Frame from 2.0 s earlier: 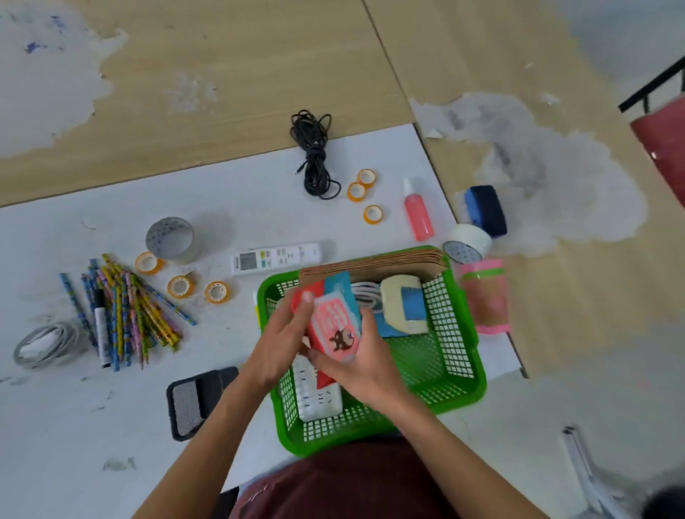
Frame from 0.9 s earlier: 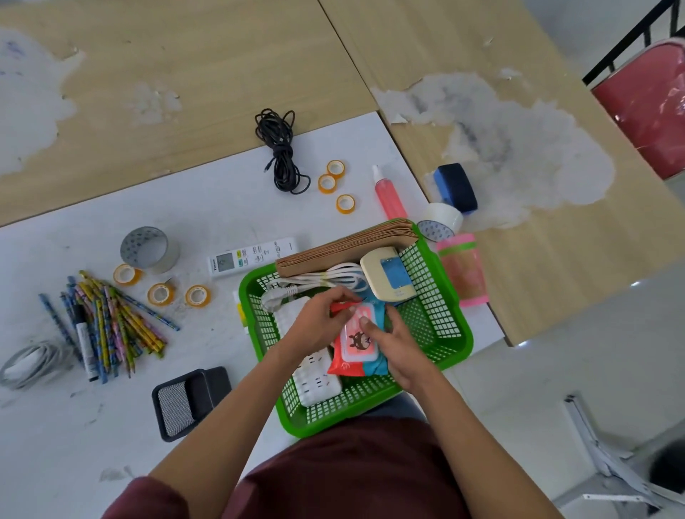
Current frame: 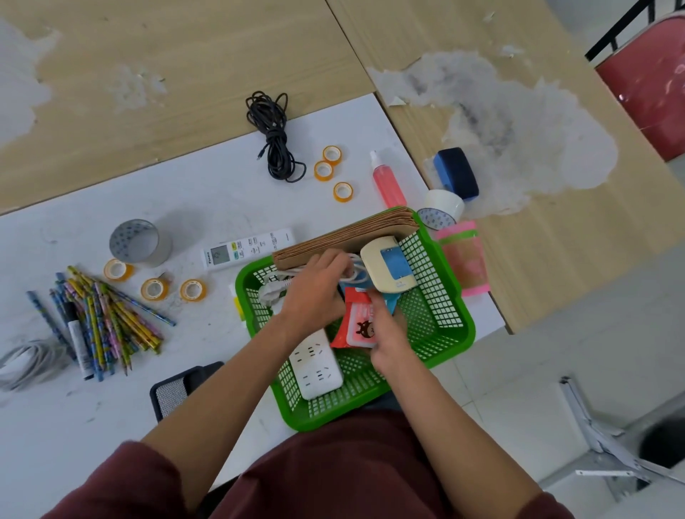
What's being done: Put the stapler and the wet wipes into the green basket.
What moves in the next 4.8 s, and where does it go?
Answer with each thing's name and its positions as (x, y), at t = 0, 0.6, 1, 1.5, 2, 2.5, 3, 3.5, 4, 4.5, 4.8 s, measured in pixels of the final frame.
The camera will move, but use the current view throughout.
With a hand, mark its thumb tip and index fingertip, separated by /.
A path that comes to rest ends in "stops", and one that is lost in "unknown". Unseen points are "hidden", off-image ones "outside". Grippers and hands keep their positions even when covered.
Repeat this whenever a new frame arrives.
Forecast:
red and teal wet wipes pack: (362, 320) (368, 319) (360, 308) (357, 295) (360, 301) (360, 295) (360, 292) (361, 285) (359, 291) stops
cream and blue hole-punch stapler: (389, 264) (389, 264) (389, 264) (389, 264) (389, 264) (389, 264) (389, 264) (386, 263) (376, 257) (388, 269) (388, 269)
coiled white power strip cord: (348, 270) (297, 275) (342, 270) (345, 269) (344, 271) (303, 272) (297, 272) (324, 265) (332, 260) (324, 264) (324, 264)
left hand: (348, 290)/(354, 276) (341, 283)/(367, 268) (342, 284)/(342, 281) (338, 285)/(342, 283) (344, 295)/(352, 283) (334, 293)/(358, 259) (338, 279)/(348, 250) (356, 297)/(363, 291) (318, 261)/(324, 260) (298, 202)/(297, 205) (302, 168)/(283, 159)
right hand: (362, 289)/(366, 300) (376, 296)/(382, 300) (367, 289)/(374, 292) (367, 283)/(377, 282) (364, 296)/(374, 283) (377, 291)/(399, 302) (373, 294)/(376, 301) (383, 294)/(396, 270) (356, 270)/(372, 224) (330, 211)/(341, 210) (330, 215)/(347, 227)

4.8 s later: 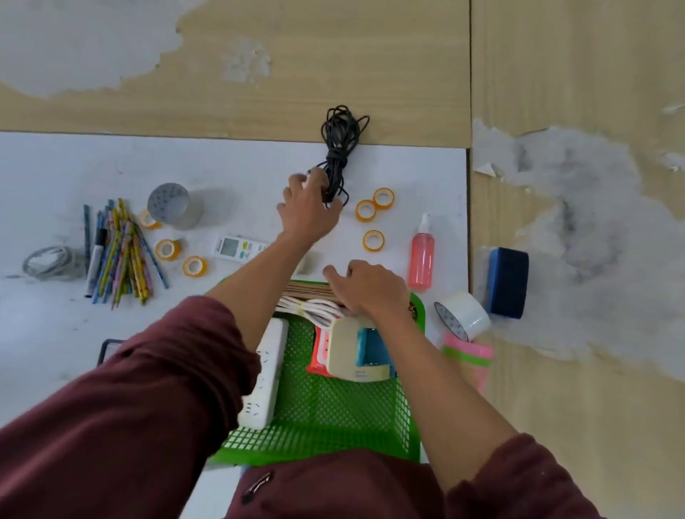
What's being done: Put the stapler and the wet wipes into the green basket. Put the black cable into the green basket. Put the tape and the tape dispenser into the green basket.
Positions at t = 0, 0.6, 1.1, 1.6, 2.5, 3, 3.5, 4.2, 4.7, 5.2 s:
bundled black cable: (337, 153) (323, 163) (278, 293) (284, 360) (285, 367) (291, 372) (287, 381) (289, 373) (291, 366) (291, 366)
left hand: (336, 202)/(323, 185) (326, 196)/(331, 192) (292, 348)/(279, 339) (286, 415)/(275, 386) (264, 422)/(267, 426) (301, 350)/(296, 316) (306, 348)/(299, 335) (291, 372)/(263, 355) (303, 374)/(271, 334) (181, 361)/(152, 346)
right hand: (330, 267)/(351, 281) (329, 266)/(347, 284) (308, 274)/(312, 268) (260, 384)/(291, 335) (282, 381)/(312, 354) (275, 403)/(314, 357) (267, 435)/(307, 368) (282, 421)/(308, 380) (291, 393)/(309, 370) (222, 380)/(226, 366)

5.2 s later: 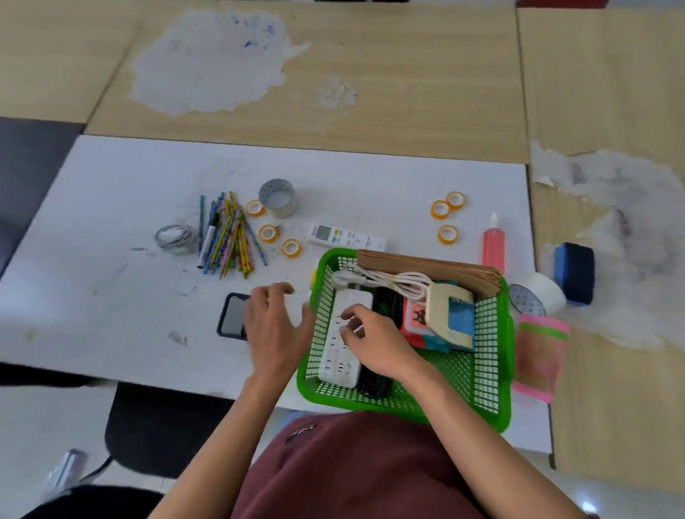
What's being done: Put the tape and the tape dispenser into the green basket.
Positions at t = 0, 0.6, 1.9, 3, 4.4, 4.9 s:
black mesh pen holder: (238, 318) (299, 302) (475, 374) stops
large white tape roll: (536, 296) (536, 296) (536, 296) (549, 262) (311, 247) (323, 273)
left hand: (308, 306)/(288, 290) (322, 324)/(282, 275) (472, 406)/(472, 346) (494, 324)/(496, 295) (274, 218)/(276, 181) (295, 209)/(290, 170)
right hand: (341, 325)/(340, 317) (387, 346)/(382, 334) (497, 381)/(502, 362) (547, 268)/(575, 255) (288, 257)/(322, 221) (300, 283)/(341, 246)

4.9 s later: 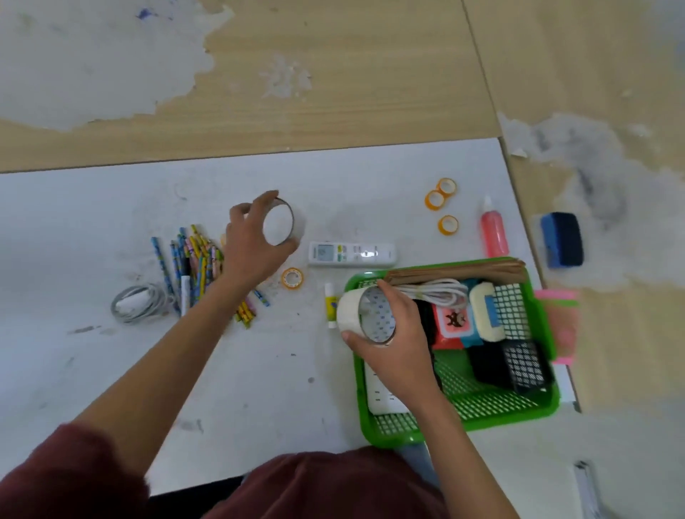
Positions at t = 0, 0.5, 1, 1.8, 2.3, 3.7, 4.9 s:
black mesh pen holder: (510, 365) (510, 365) (510, 365) (529, 356) (511, 360) (519, 363) hidden
large white tape roll: (366, 315) (466, 382) (451, 374) (457, 371) stops
large clear tape roll: (279, 223) (443, 374) (430, 366) (466, 378) (463, 365) (460, 361) (448, 364)
white remote control: (352, 254) (352, 254) (352, 254) (352, 254) (352, 254) (352, 254) (338, 254)
left hand: (295, 241)/(276, 193) (476, 417)/(451, 340) (451, 398)/(429, 338) (485, 415)/(467, 347) (477, 403)/(480, 346) (463, 395)/(473, 340) (357, 359)/(341, 326)
right hand: (345, 334)/(379, 280) (452, 408)/(477, 355) (461, 395)/(458, 365) (511, 412)/(507, 388) (518, 388)/(515, 376) (501, 393)/(524, 364) (340, 269)/(345, 247)

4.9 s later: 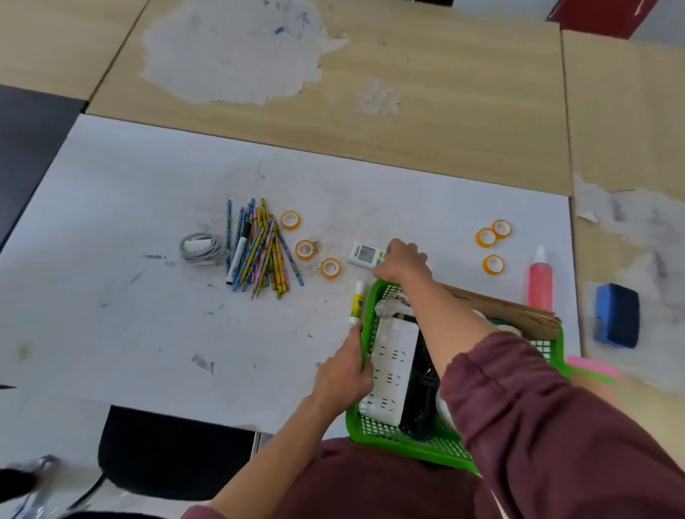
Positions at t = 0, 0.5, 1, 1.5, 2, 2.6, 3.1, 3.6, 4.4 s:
black mesh pen holder: hidden hidden (559, 443) (559, 443) (559, 443) (569, 452) (601, 458) stops
large white tape roll: (445, 411) (445, 411) (445, 411) (445, 411) (445, 411) (445, 411) (460, 401) (469, 401) (464, 394)
large clear tape roll: (443, 402) (443, 402) (443, 402) (443, 402) (443, 402) (443, 402) (459, 389) (468, 390) (464, 385)
white remote control: (381, 259) (372, 236) (466, 380) (483, 455) (491, 459) (503, 464) (493, 457) (487, 454) (455, 439)
left hand: (368, 356)/(364, 321) (369, 352)/(363, 324) (420, 405)/(391, 376) (427, 437)/(443, 455) (453, 441)/(447, 438) (469, 438)/(443, 449) (457, 430)/(432, 439) (449, 434)/(441, 445) (439, 409)/(416, 378)
right hand: (379, 272)/(389, 255) (373, 256)/(377, 224) (467, 406)/(450, 370) (496, 475)/(478, 437) (505, 476)/(492, 443) (537, 453)/(531, 439) (498, 434)/(497, 436) (497, 433)/(494, 434) (465, 446)/(473, 442)

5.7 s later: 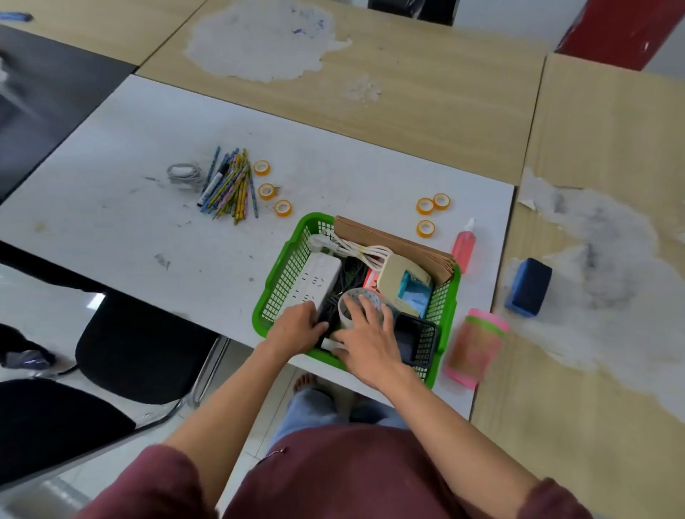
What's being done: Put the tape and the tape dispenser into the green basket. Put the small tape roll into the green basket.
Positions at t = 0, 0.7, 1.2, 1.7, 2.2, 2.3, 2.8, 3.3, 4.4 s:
large white tape roll: (358, 314) (365, 330) stops
large clear tape roll: (360, 307) (360, 311) (363, 321) stops
white remote control: (333, 345) (377, 361) stops
small yellow tape roll: (425, 228) (425, 228) (425, 228) (425, 228) (425, 228) (425, 228) (422, 229) (417, 217) (359, 320)
left hand: (326, 324)/(313, 324) (355, 347)/(338, 298) (365, 353)/(356, 297) (371, 354)/(361, 300) (390, 318)/(365, 260) (399, 297)/(380, 243) (418, 268)/(395, 233) (403, 261)/(397, 237) (362, 316)/(359, 306)
right hand: (333, 345)/(332, 338) (401, 367)/(409, 353) (414, 384)/(415, 373) (400, 376)/(404, 358) (417, 302)/(422, 303) (430, 279)/(431, 281) (427, 238)/(420, 229) (417, 222)/(421, 223) (412, 220)/(418, 210)

